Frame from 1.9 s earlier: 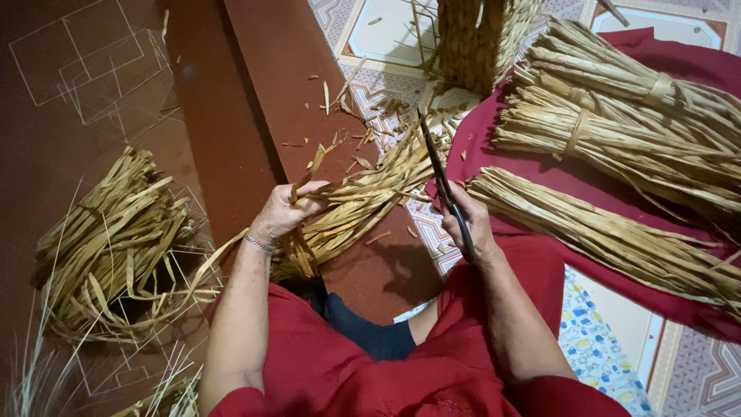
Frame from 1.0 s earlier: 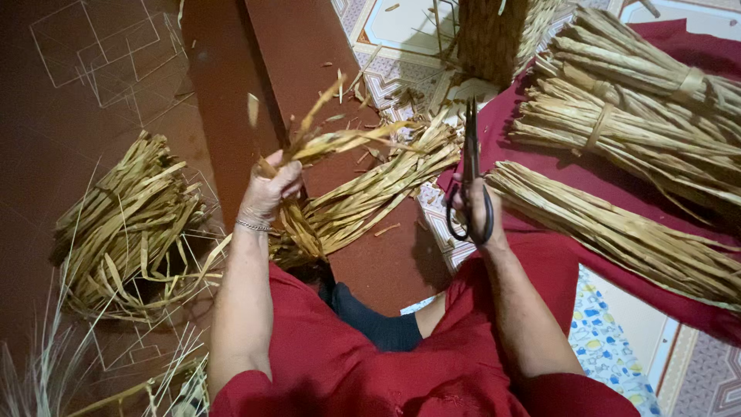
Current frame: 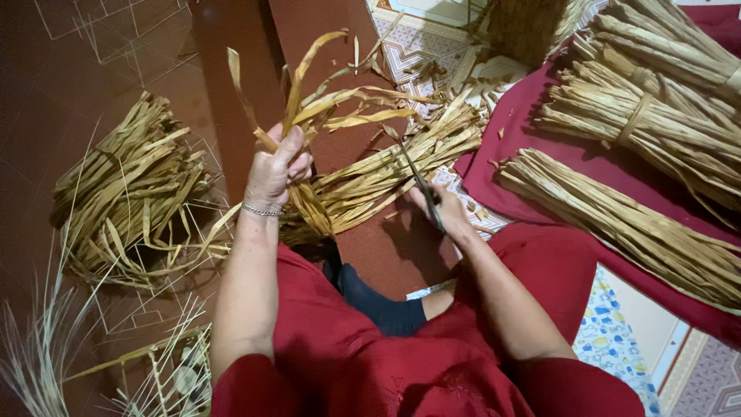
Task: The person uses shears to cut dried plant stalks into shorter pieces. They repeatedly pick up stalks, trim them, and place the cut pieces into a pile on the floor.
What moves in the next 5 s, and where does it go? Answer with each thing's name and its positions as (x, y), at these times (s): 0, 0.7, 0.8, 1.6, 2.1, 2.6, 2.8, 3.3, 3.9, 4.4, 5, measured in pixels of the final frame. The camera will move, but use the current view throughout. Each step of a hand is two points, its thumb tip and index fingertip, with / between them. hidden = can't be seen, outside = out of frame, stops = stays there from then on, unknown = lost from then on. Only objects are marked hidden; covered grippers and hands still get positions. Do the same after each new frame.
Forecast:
black metal shears: (425, 191) (426, 165) (437, 158) (468, 145) (482, 153) (398, 192) (396, 192) (397, 190) (409, 197) (401, 193) (415, 182)
handful of dried stalks: (292, 156) (269, 162) (257, 165) (251, 163) (272, 163) (294, 159) (297, 159) (298, 164) (295, 172) (286, 182) (287, 187)
left hand: (296, 128)/(306, 129) (267, 131)/(279, 131) (250, 131)/(263, 132) (241, 132)/(256, 135) (277, 134)/(282, 139) (309, 139)/(317, 131) (316, 142)/(316, 143) (325, 149)/(329, 146) (311, 152)/(316, 149) (298, 170)/(300, 170) (302, 173)/(311, 171)
right hand: (415, 192)/(424, 197) (450, 154)/(413, 160) (455, 155)/(425, 160) (481, 154)/(462, 140) (468, 166)/(468, 147) (385, 222)/(397, 178) (382, 223)/(393, 178) (379, 225)/(395, 178) (393, 219)/(399, 188) (417, 220)/(392, 199) (422, 200)/(411, 208)

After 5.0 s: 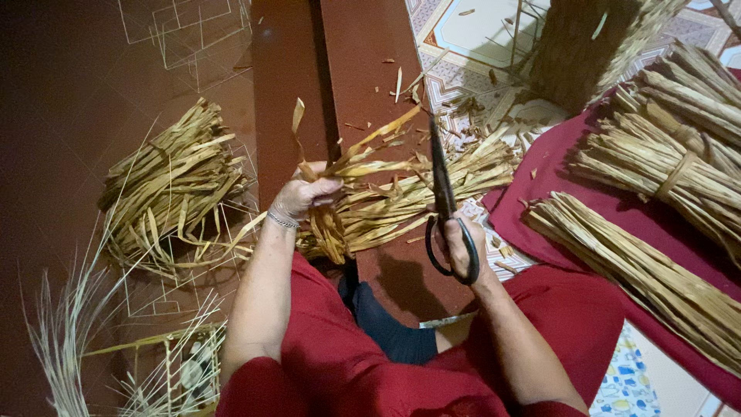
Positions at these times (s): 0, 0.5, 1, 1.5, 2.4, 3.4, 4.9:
black metal shears: (445, 203) (480, 197) (463, 198) (458, 189) stops
handful of dried stalks: (323, 193) (318, 160) (356, 142) (484, 165) (579, 200) outside (705, 252)
left hand: (338, 181)/(347, 180) (342, 150)/(336, 134) (374, 137)/(375, 142) (492, 206)/(476, 164) (428, 222)/(438, 209) (612, 188)/(620, 187) (564, 146)/(560, 131)
right hand: (452, 221)/(439, 227) (467, 213)/(483, 200) (441, 227)/(457, 207) (443, 213)/(451, 198) (615, 181)/(598, 179) outside (617, 242)/(663, 203)

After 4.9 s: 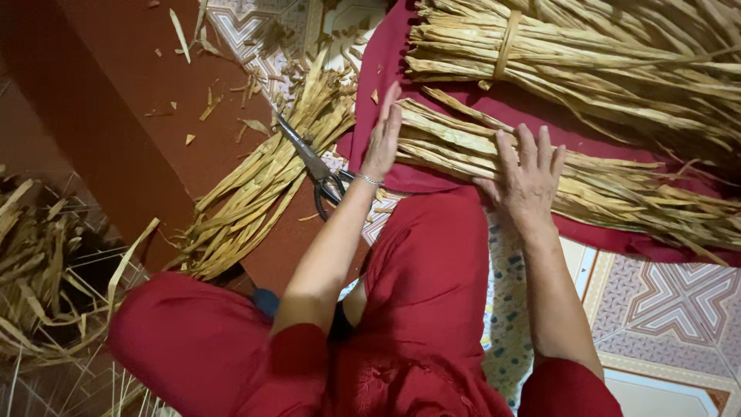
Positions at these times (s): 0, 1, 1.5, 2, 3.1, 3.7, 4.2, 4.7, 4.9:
black metal shears: (314, 166) (314, 166) (341, 165) (352, 164) (372, 126) (375, 123) (367, 126) (351, 157) (343, 163)
single dried stalk: hidden hidden hidden (293, 152) (329, 189) (330, 181) (325, 175) (289, 134) (292, 133)
left hand: (391, 104)/(390, 80) (291, 137)/(292, 123) (294, 164)/(296, 163) (298, 156)/(293, 154) (334, 167)/(331, 158) (337, 167)/(324, 153) (336, 168)/(321, 162) (282, 119)/(282, 108) (286, 116)/(290, 111)
right hand: (476, 180)/(499, 132) (434, 173)/(445, 157) (364, 190)/(362, 176) (338, 177)/(348, 157) (340, 166)/(351, 131) (344, 160)/(354, 128) (344, 160)/(349, 136) (346, 179)/(346, 154) (338, 186)/(338, 157)

